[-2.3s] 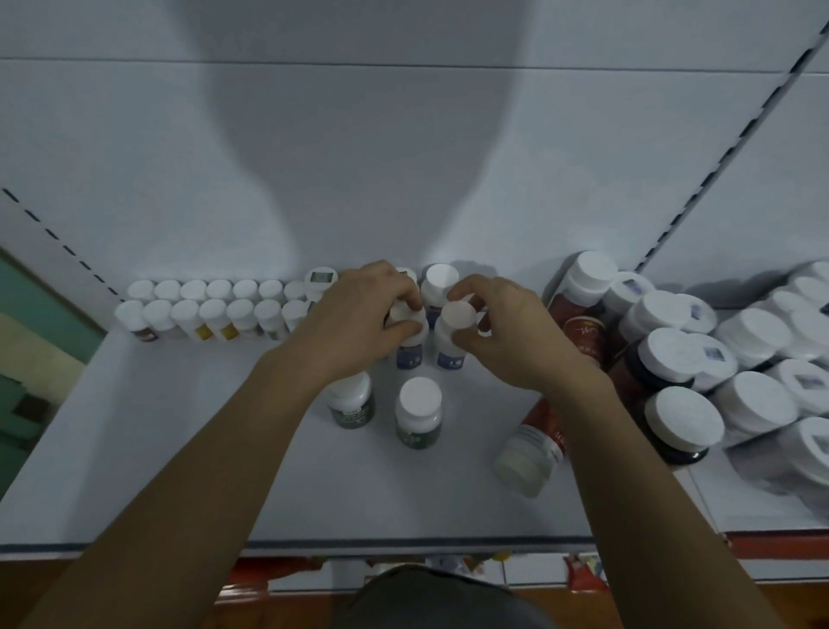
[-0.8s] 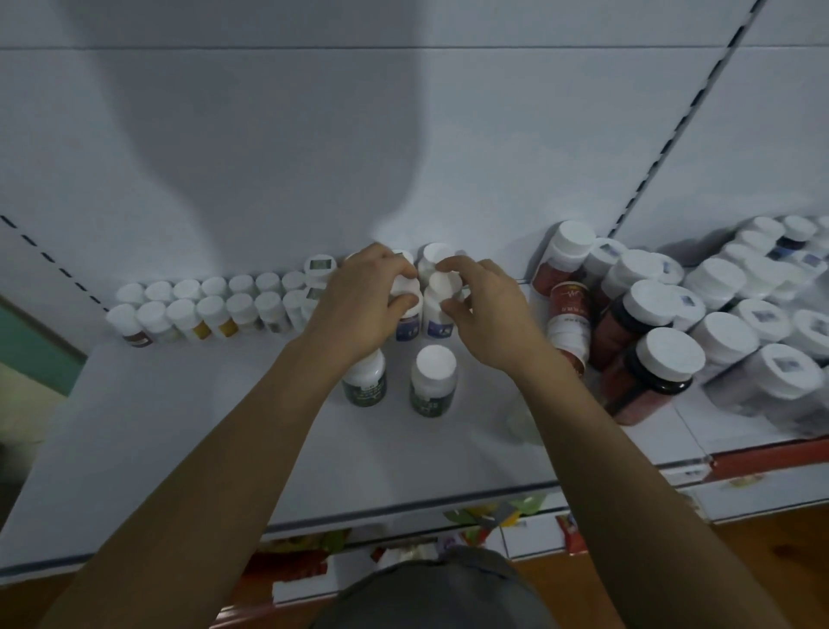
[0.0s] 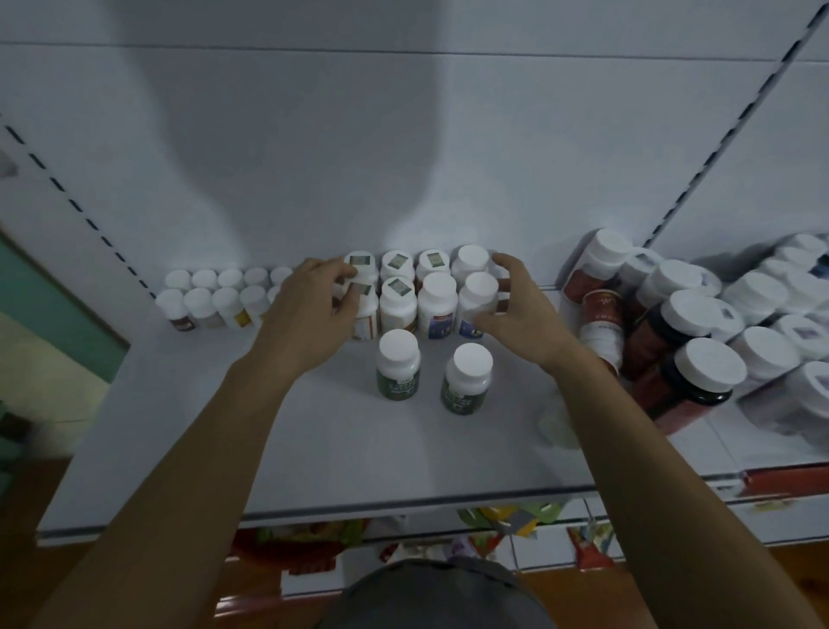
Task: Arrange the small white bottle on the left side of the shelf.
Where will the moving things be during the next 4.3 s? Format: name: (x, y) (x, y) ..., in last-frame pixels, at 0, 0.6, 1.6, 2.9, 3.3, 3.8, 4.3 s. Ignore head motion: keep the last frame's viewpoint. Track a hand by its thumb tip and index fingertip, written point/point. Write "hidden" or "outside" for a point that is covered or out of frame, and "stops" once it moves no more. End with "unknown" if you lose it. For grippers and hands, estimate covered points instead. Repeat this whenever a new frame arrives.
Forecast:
white bottle with green label: (398, 364) (398, 364) (468, 359) (467, 345) (463, 352) stops
white bottle with green label: (466, 379) (466, 379) (530, 285) (503, 273) (527, 329) (522, 343) (522, 343)
left hand: (353, 289)/(353, 272) (357, 307)/(347, 272) (485, 359)/(493, 329) (485, 337)/(496, 304) (479, 348)/(488, 320) (523, 287)/(514, 259) outside
right hand: (472, 322)/(489, 258) (476, 320)/(506, 261) (533, 290)/(535, 249) (506, 291)/(502, 256) (541, 325)/(555, 313) (655, 307)/(645, 289) outside

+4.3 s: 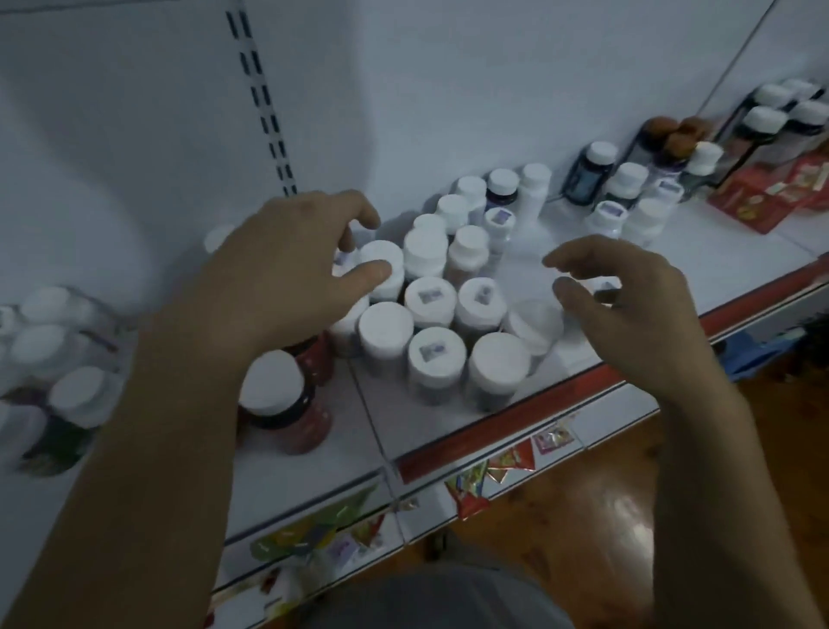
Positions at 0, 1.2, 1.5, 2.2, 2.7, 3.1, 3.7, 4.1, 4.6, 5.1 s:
white bottle with blue and red label: (426, 253) (496, 220) (486, 233) (465, 216) (117, 214) outside outside outside (114, 318) (120, 334)
tall white bottle with dark blue label: (532, 195) (532, 195) (532, 195) (537, 187) (345, 157) (110, 283) (144, 309) (124, 311) (118, 304) (118, 304)
left hand: (389, 258)/(381, 223) (494, 201)/(493, 174) (483, 217)/(484, 186) (444, 206)/(461, 172) (35, 180)/(63, 152) outside outside outside outside (17, 359)/(38, 345)
right hand: (560, 279)/(547, 263) (594, 207)/(613, 207) (622, 219)/(576, 212) (536, 176)/(535, 161) (274, 81)/(308, 94) (85, 269)/(57, 252) (136, 317)/(100, 276) (93, 314)/(75, 243) (124, 344)/(74, 289) (113, 349)/(85, 305)

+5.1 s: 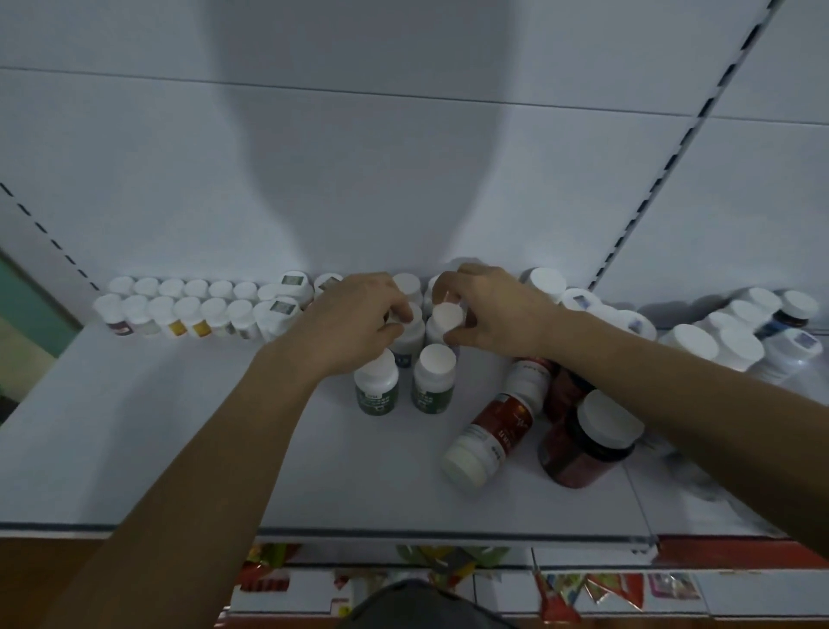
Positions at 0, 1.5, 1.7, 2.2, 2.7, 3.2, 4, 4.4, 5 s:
bottle with blue and yellow label: (736, 329) (736, 329) (736, 329) (736, 329) (785, 281) (680, 249) (397, 251) (409, 269) (505, 318)
bottle with blue and yellow label: (764, 307) (764, 307) (764, 307) (764, 307) (764, 307) (779, 276) (495, 306) (480, 309) (491, 299)
left hand: (399, 322)/(409, 316) (637, 319)/(623, 304) (643, 317)/(619, 306) (787, 316)/(754, 290) (811, 263)/(788, 246) (701, 202)/(701, 187) (366, 240)/(380, 211) (387, 257)/(406, 224) (442, 306)/(460, 305)
right hand: (446, 336)/(438, 297) (740, 323)/(720, 316) (778, 292)/(746, 290) (798, 311)/(777, 298) outside/(803, 328) (785, 286)/(768, 254) (509, 297)/(482, 290) (489, 310)/(469, 279) (514, 338)/(492, 297)

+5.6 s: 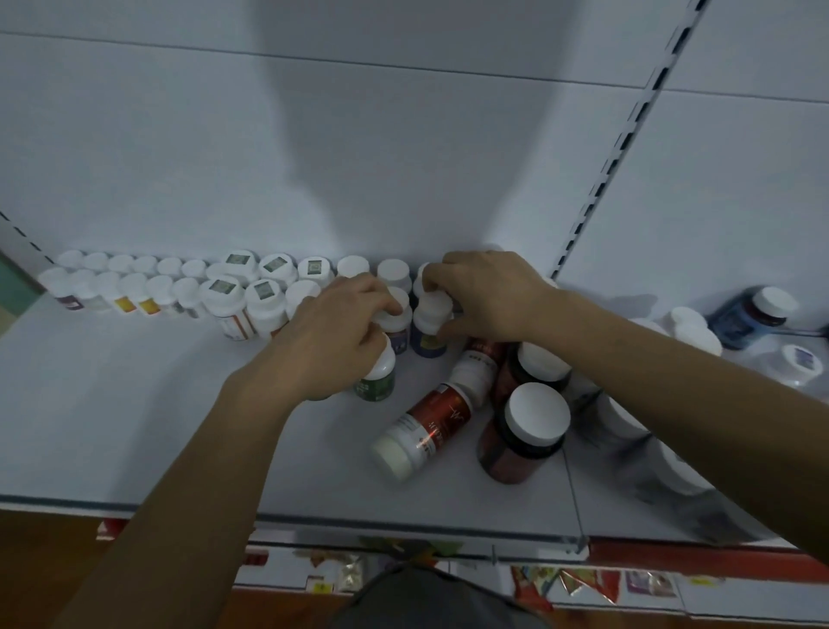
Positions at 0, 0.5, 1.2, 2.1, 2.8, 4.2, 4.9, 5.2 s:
white bottle with blue and red label: hidden hidden (689, 354) outside outside (377, 289) (396, 285) (393, 284)
white bottle with stickered cap: hidden hidden hidden outside outside (482, 257) (478, 294) (475, 294)
left hand: (374, 329)/(393, 318) (573, 274)/(569, 262) (708, 350)/(685, 324) outside outside (360, 283)/(355, 260) (384, 279)/(387, 254) (381, 276)/(385, 250)
right hand: (435, 329)/(431, 281) (665, 333)/(652, 297) outside outside outside (489, 255)/(468, 230) (484, 289)/(461, 269) (486, 283)/(490, 280)

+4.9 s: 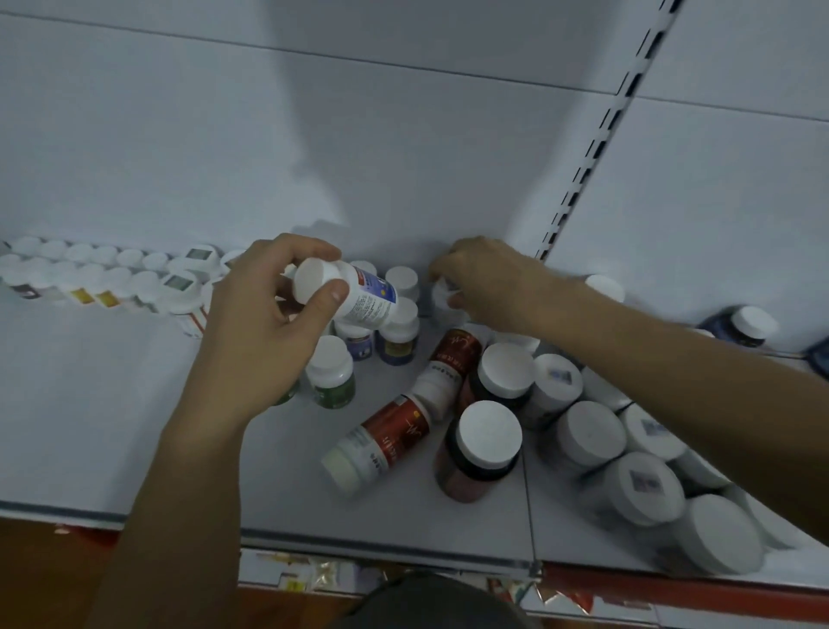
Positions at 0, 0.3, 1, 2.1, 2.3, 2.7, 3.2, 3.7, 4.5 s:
white bottle with blue and red label: (347, 292) (345, 290) (444, 303) (442, 337) stops
white bottle with stickered cap: (447, 301) (441, 301) hidden (447, 291) (445, 290) (452, 285) (441, 291) stops
red and white bottle: (444, 371) (444, 371) (498, 386) (487, 375) stops
left hand: (335, 285)/(338, 258) (332, 281)/(335, 255) (446, 300)/(452, 264) (401, 331)/(418, 277) (353, 328)/(355, 285) (346, 345)/(340, 320) (348, 367)/(356, 322) (607, 338)/(604, 290) outside
right hand: (452, 296)/(430, 274) (453, 291)/(459, 288) (518, 351)/(493, 374) (515, 290)/(475, 272) (476, 288)/(435, 270) (463, 294)/(446, 266) (456, 298)/(438, 260) (739, 297)/(707, 280) outside

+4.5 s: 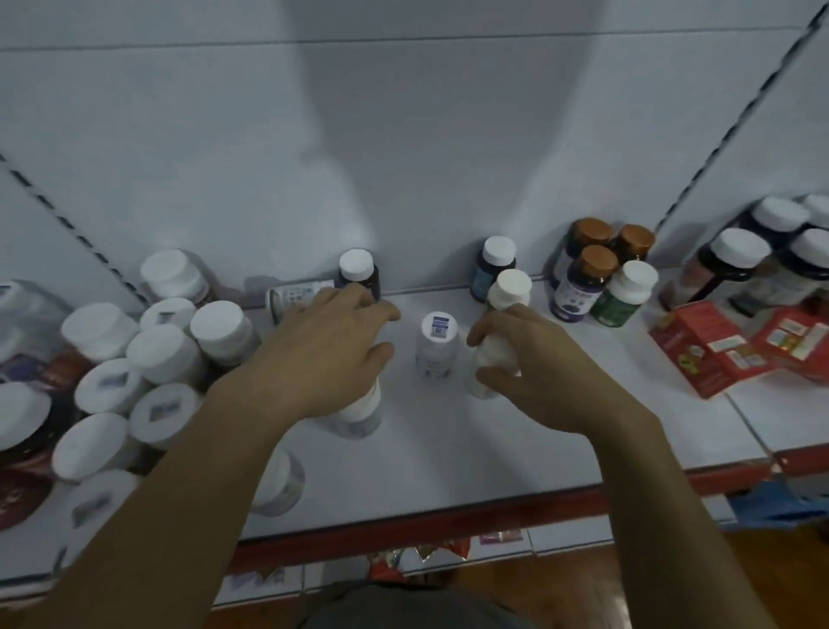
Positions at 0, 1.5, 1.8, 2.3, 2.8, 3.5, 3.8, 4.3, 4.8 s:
small white bottle with blue stripe: hidden outside outside outside outside outside (18, 344) (39, 345) (39, 345)
small white bottle with blue stripe: (438, 345) (44, 256) (38, 279) (63, 310) (82, 307) (82, 302) stops
red and white bottle: (55, 382) (55, 382) (55, 382) (55, 382) (55, 382) (64, 385) (67, 381) (73, 383) (68, 394)
left hand: (392, 341)/(398, 305) outside outside outside outside outside (9, 347)/(39, 325) outside outside
right hand: (477, 370)/(468, 336) (65, 260)/(35, 220) (21, 271)/outside (42, 311)/(40, 295) (62, 308)/(55, 279) (80, 357)/(75, 377) (103, 350)/(94, 369) (104, 355)/(90, 364) (86, 366)/(72, 376)

